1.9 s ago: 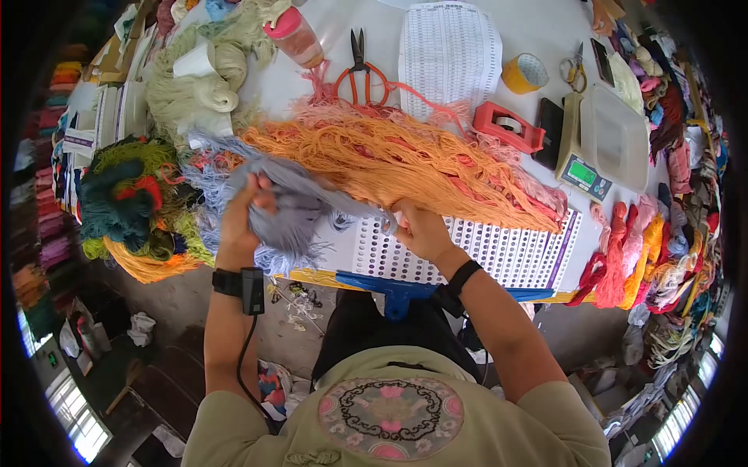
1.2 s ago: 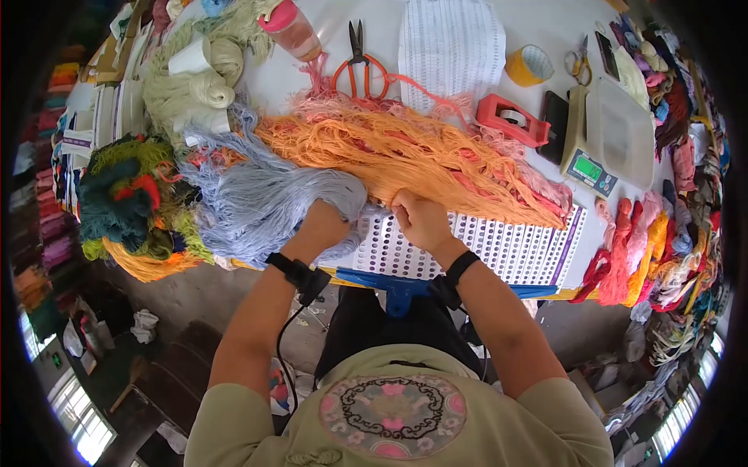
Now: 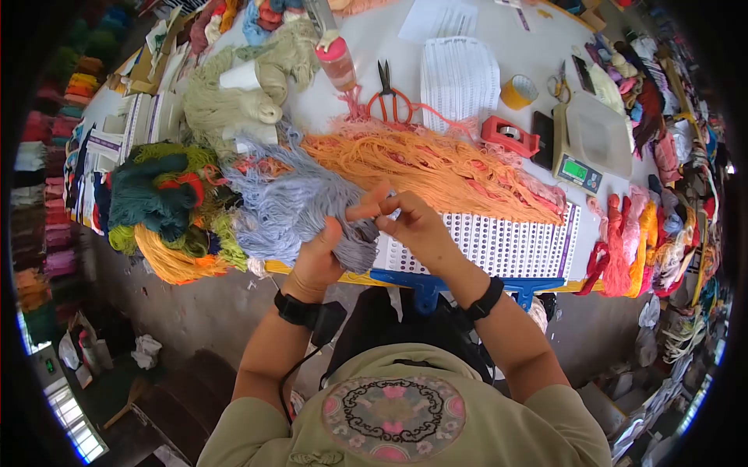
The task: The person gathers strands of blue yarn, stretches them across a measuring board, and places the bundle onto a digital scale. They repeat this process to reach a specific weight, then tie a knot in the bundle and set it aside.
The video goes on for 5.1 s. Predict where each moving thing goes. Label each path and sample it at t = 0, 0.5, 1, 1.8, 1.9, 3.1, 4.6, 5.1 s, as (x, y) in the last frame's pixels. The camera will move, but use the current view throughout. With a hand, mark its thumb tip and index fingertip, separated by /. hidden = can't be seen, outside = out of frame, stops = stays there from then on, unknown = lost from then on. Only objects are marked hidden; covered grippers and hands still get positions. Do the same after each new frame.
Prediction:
light blue yarn bundle: (302, 210) (278, 242) (295, 207) (333, 206) (333, 207) (324, 198) (325, 185) (330, 203)
left hand: (317, 220)/(372, 206) (224, 238)/(279, 222) (342, 191)/(354, 193) (418, 226)/(419, 220) (417, 229)/(418, 222) (398, 202)/(395, 203) (300, 166)/(306, 167) (417, 219)/(409, 214)
right hand: (384, 218)/(385, 207) (498, 217)/(484, 202) (534, 205)/(534, 201) (439, 214)/(442, 212) (438, 214)/(441, 211) (436, 216)/(440, 209) stops

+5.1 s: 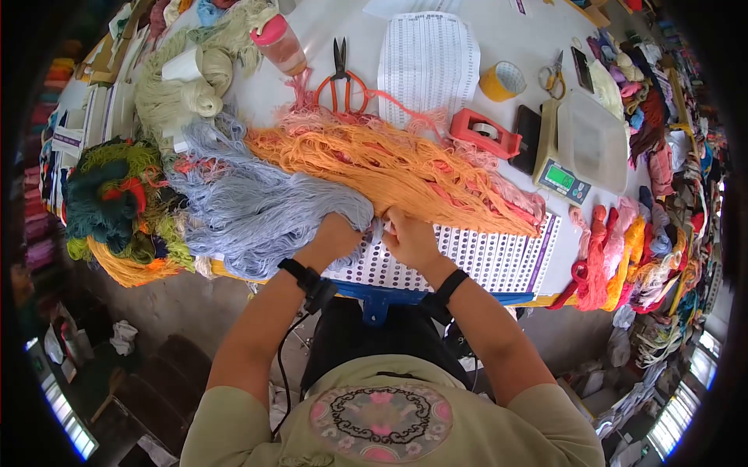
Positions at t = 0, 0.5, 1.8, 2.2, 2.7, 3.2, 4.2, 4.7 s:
light blue yarn bundle: (267, 210) (266, 203) (195, 250) (159, 306) (158, 333) (163, 298) (278, 220) (281, 217)
left hand: (366, 227)/(358, 220) (342, 221)/(335, 209) (153, 286)/(208, 218) (180, 375)/(237, 297) (139, 372)/(202, 327) (101, 257)/(114, 218) (386, 234)/(375, 236) (390, 233)/(383, 239)
right hand: (383, 231)/(390, 218) (389, 216)/(391, 217) (358, 249)/(368, 227) (256, 329)/(255, 314) (365, 347)/(363, 335) (648, 270)/(648, 263) (403, 231)/(404, 226) (400, 230)/(403, 227)

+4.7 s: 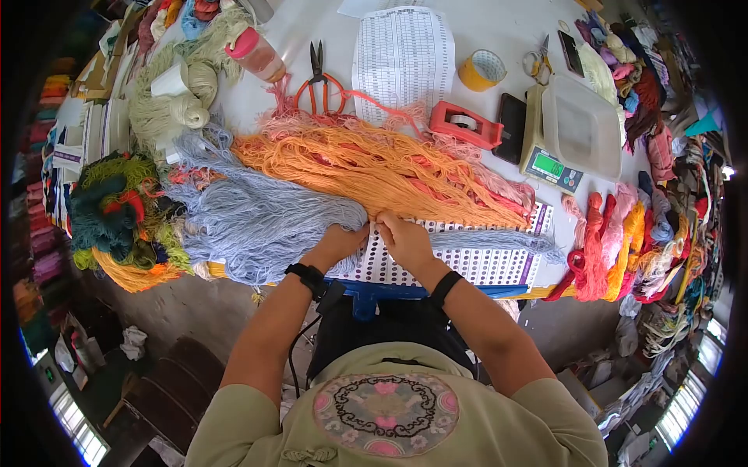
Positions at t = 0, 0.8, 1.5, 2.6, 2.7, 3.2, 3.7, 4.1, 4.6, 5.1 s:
light blue yarn bundle: (267, 219) (256, 217) (260, 212) (258, 211) (255, 208) (256, 205) (229, 213) (167, 284) (170, 322) (186, 265)
left hand: (372, 230)/(367, 236) (342, 212)/(342, 213) (375, 239)/(369, 247) (348, 234)/(338, 233) (337, 235)/(329, 231) (348, 234)/(330, 226) (262, 223)/(297, 224) (190, 333)/(245, 330) (141, 338)/(178, 307) (167, 263)/(188, 244)
right hand: (380, 227)/(383, 223) (379, 235)/(383, 221) (377, 233)/(378, 216) (380, 220)/(383, 217) (381, 218)/(382, 215) (381, 215)/(383, 214) (377, 221)/(380, 214) (255, 296)/(257, 278) (432, 315)/(420, 302) (614, 267)/(609, 260)

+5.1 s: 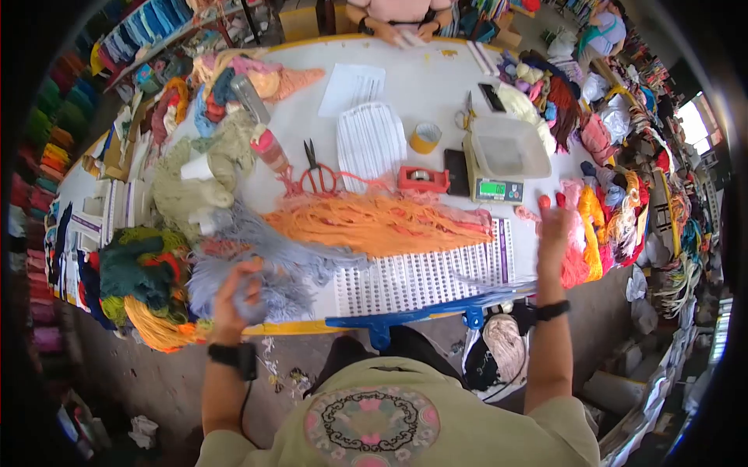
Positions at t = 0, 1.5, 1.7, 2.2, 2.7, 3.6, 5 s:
light blue yarn bundle: (255, 266) (298, 264) (296, 265) (290, 262) (295, 263) (281, 261) (279, 258)
left hand: (232, 274)/(249, 262) (377, 274)/(378, 270) (376, 277)/(378, 273) (353, 257)/(354, 261) (378, 267)/(384, 272) (343, 254)/(344, 254) (342, 243)/(348, 255)
right hand: (551, 220)/(545, 218) (389, 262)/(390, 257) (389, 264)/(389, 255) (387, 268)/(389, 257) (386, 264)/(388, 255) (382, 269)/(386, 256) (384, 257)/(384, 254)

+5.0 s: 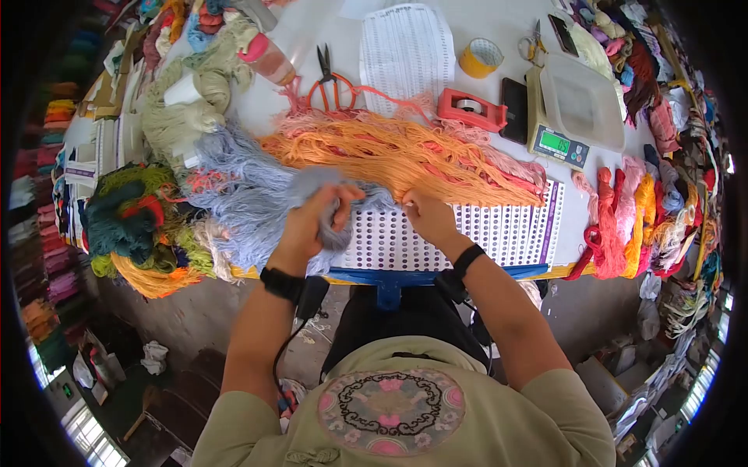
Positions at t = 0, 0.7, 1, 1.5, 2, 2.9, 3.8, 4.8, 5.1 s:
light blue yarn bundle: (267, 204) (203, 300) (200, 290) (245, 225) (302, 211) (306, 214) (299, 206) stops
left hand: (349, 194)/(359, 207) (203, 345)/(299, 269) (187, 328)/(257, 280) (257, 214)/(280, 203) (410, 219)/(406, 213) (402, 216)/(404, 220) (384, 203)/(383, 205) (395, 203)/(398, 205) (409, 226)/(408, 238)
right hand: (407, 205)/(409, 201) (313, 303)/(310, 298) (479, 249)/(467, 240) (573, 193)/(569, 182) (423, 207)/(425, 204) (423, 208)/(424, 202) (421, 217)/(424, 204) (422, 212)/(423, 202) (421, 220)/(416, 205)

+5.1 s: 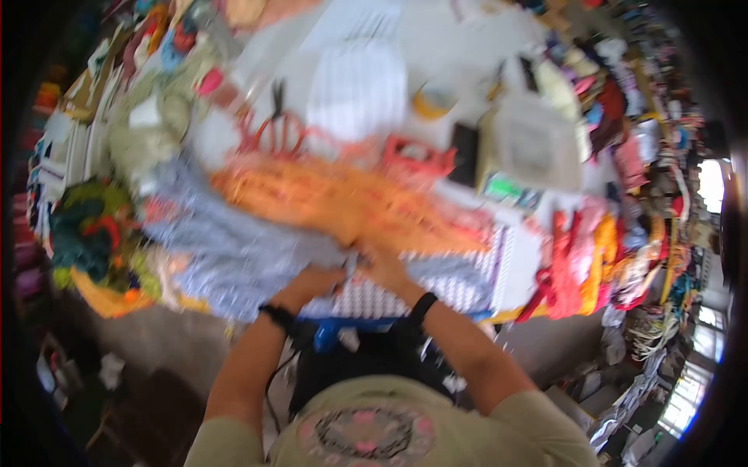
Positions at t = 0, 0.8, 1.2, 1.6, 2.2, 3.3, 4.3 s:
light blue yarn bundle: (240, 251) (205, 233) (236, 251) (243, 249) (238, 243) (136, 340) (126, 359)
left hand: (345, 272)/(345, 283) (217, 233)/(224, 231) (332, 258)/(333, 251) (325, 265)/(322, 260) (324, 263)/(308, 255) (130, 397)/(199, 373) (98, 379)/(160, 352)
right hand: (357, 266)/(354, 250) (357, 262)/(354, 246) (354, 267)/(356, 252) (356, 250)/(357, 247) (360, 249)/(360, 248) (217, 356)/(229, 345) (238, 365)/(244, 361)

